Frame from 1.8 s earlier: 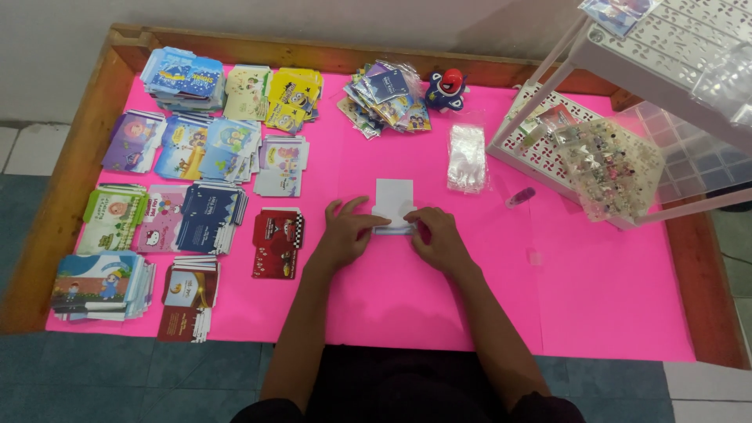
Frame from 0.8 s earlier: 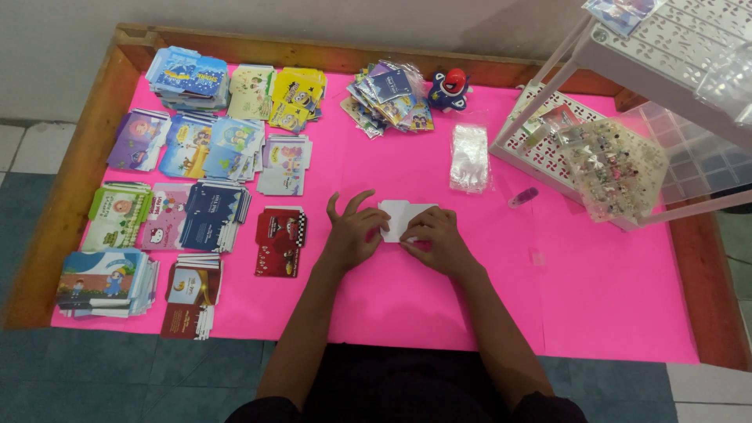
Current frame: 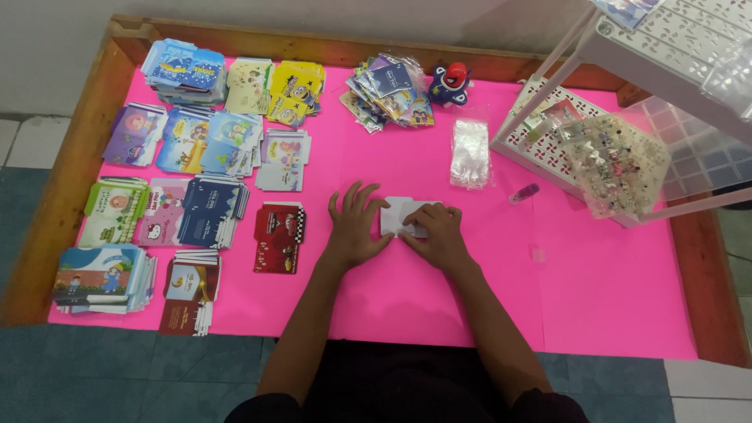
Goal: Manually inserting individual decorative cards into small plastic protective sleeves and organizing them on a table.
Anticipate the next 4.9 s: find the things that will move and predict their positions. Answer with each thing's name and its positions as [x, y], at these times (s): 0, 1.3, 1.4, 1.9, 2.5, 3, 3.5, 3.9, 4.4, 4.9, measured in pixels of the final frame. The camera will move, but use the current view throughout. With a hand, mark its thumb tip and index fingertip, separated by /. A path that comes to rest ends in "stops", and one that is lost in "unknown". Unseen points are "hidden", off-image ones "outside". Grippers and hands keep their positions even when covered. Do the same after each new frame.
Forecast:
left hand: [392, 235]/[386, 208] [389, 232]/[382, 215] [388, 233]/[383, 213] [390, 232]/[382, 213] [392, 231]/[384, 212] [393, 231]/[384, 213] [390, 231]/[384, 220] stops
right hand: [401, 234]/[407, 225] [412, 239]/[405, 236] [410, 238]/[405, 234] [430, 216]/[429, 206] [408, 227]/[405, 208] [421, 215]/[445, 175] [405, 227]/[403, 211] [403, 232]/[400, 212] stops

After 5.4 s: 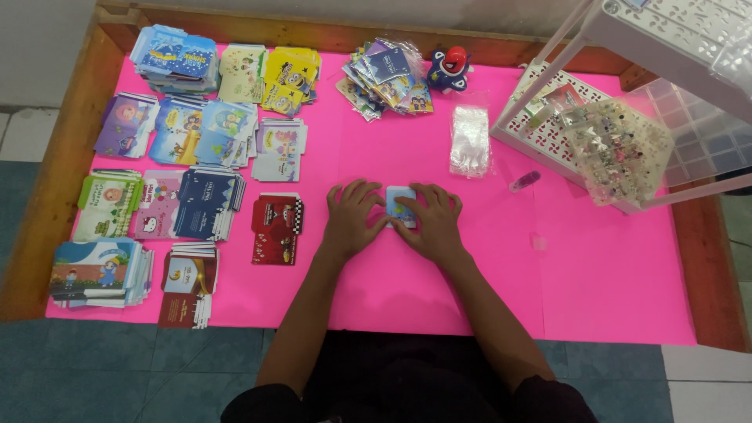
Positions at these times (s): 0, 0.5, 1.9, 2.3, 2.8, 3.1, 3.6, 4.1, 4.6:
light blue cartoon card envelope: [401, 207] [399, 205] [400, 206] [396, 208] [396, 201] [397, 200] [400, 194] [401, 198] [386, 224]
left hand: [389, 217]/[385, 205] [391, 216]/[387, 206] [386, 222]/[387, 205] [384, 225]/[385, 207] [382, 214]/[384, 201] [377, 209]/[382, 196] [379, 207]/[383, 198] [376, 205]/[378, 196] [382, 216]/[385, 209]
right hand: [393, 222]/[396, 200] [412, 218]/[400, 199] [417, 229]/[413, 194] [410, 225]/[409, 190] [387, 227]/[399, 195] [389, 225]/[403, 210] [403, 216]/[404, 213] [396, 218]/[401, 212] [418, 203]/[419, 196]

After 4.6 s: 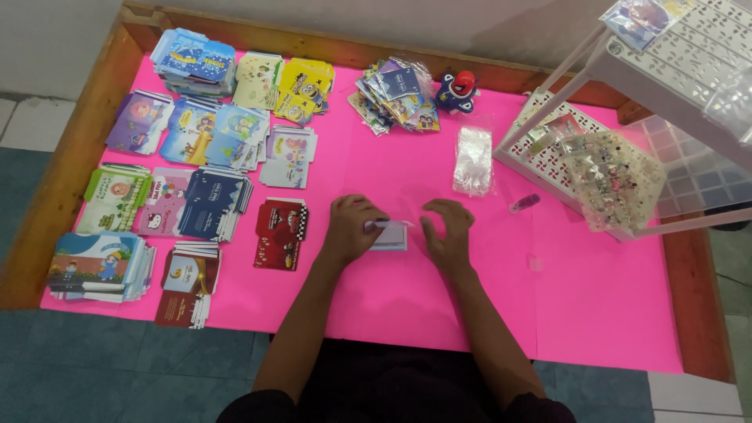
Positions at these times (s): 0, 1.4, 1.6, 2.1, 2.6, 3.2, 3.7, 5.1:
small purple glue stick: [525, 203] [409, 239] [401, 249] [410, 241] [418, 233] [406, 220] [414, 239] [533, 197]
left hand: [384, 225]/[388, 219] [373, 219]/[370, 216] [374, 219]/[371, 215] [374, 216]/[371, 213] [375, 215]/[373, 212] [376, 215]/[373, 211] [376, 214]/[373, 210] [391, 232]/[391, 225]
right hand: [421, 215]/[422, 208] [401, 242]/[407, 229] [389, 254]/[394, 242] [399, 245]/[406, 232] [406, 235]/[414, 225] [395, 221]/[403, 212] [403, 240]/[411, 231] [521, 200]/[534, 192]

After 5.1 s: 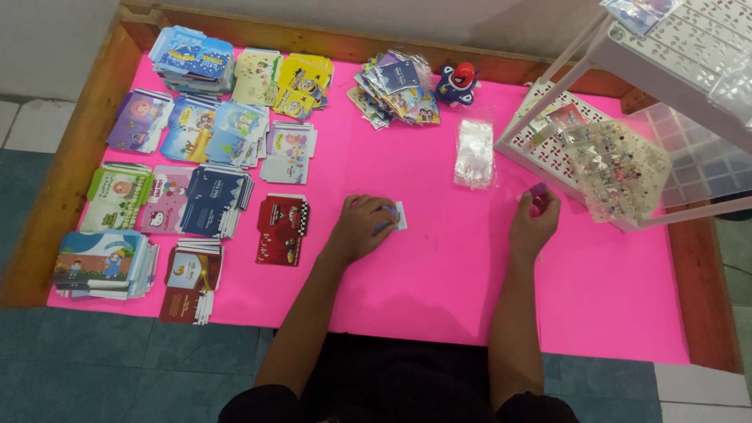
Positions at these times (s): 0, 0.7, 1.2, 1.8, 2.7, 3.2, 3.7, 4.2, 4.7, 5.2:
light blue cartoon card envelope: [389, 217] [391, 219] [383, 216] [389, 216] [397, 216] [398, 211] [399, 211] [402, 218] [408, 222] [418, 214]
clear plastic sleeve: hidden hidden hidden hidden hidden [475, 154] [474, 155] [442, 196] [418, 201] [398, 196]
left hand: [393, 228]/[392, 222] [390, 227]/[396, 218] [381, 226]/[381, 211] [384, 228]/[385, 224] [391, 222]/[387, 231] [392, 218]/[388, 226] [393, 218]/[389, 225] [394, 223]/[388, 226] [403, 225]/[403, 228] [390, 208]/[396, 210]
right hand: [524, 197]/[537, 189] [467, 195]/[481, 184] [398, 229]/[397, 203] [400, 225]/[403, 203] [410, 218]/[411, 220] [458, 194]/[465, 178] [473, 189]/[475, 183] [450, 203]/[447, 198] [428, 212]/[432, 187] [424, 216]/[422, 216]

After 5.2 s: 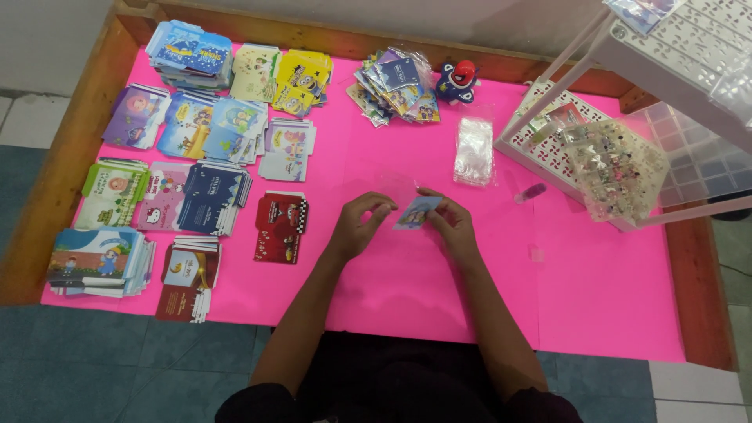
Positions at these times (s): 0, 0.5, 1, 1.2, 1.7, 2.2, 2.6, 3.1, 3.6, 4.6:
light blue cartoon card envelope: [417, 213] [404, 236] [407, 220] [404, 222] [429, 206] [425, 197] [421, 200] [419, 203] [416, 214] [395, 243]
clear plastic sleeve: [397, 194] [397, 195] [399, 194] [396, 193] [393, 205] [402, 234] [402, 233] [400, 233] [402, 235] [396, 240]
left hand: [389, 206]/[395, 208] [394, 211]/[396, 204] [380, 202]/[389, 199] [384, 205]/[390, 199] [389, 209]/[394, 208] [403, 226]/[404, 226] [400, 224]/[401, 225] [400, 222]/[400, 226] [399, 225]/[400, 229] [397, 223]/[402, 220]
right hand: [423, 214]/[421, 214] [409, 236]/[408, 234] [416, 223]/[416, 222] [415, 224]/[414, 222] [440, 210]/[439, 212] [435, 205]/[437, 209] [427, 209]/[431, 216] [428, 211]/[430, 214] [430, 206]/[433, 193] [404, 227]/[406, 219]

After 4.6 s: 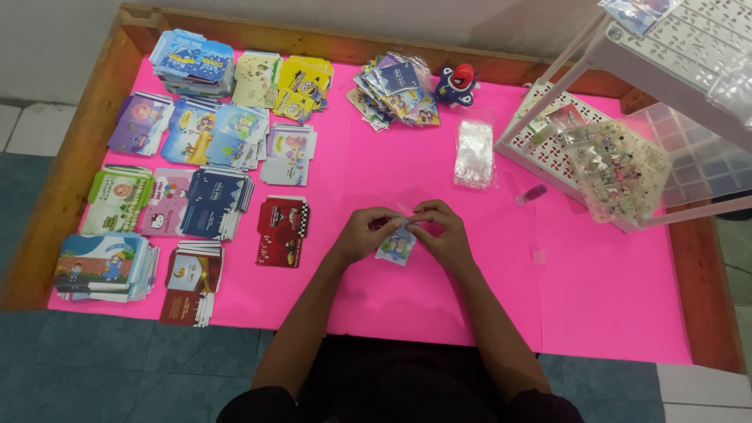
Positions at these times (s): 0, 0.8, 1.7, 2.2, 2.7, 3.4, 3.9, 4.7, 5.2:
light blue cartoon card envelope: [397, 244] [418, 119] [394, 73] stops
clear plastic sleeve: [398, 241] [420, 118] [398, 72] stops
left hand: [399, 224]/[404, 221] [382, 201]/[398, 204] [383, 199]/[399, 203] [397, 209]/[403, 205] [393, 211]/[400, 207] [312, 180]/[317, 169] [159, 156]/[150, 142] [147, 161]/[141, 149] [156, 157]/[155, 150]
right hand: [407, 229]/[408, 220] [436, 128]/[438, 128] [424, 95]/[427, 75] [422, 207]/[419, 196] [422, 210]/[417, 201] stops

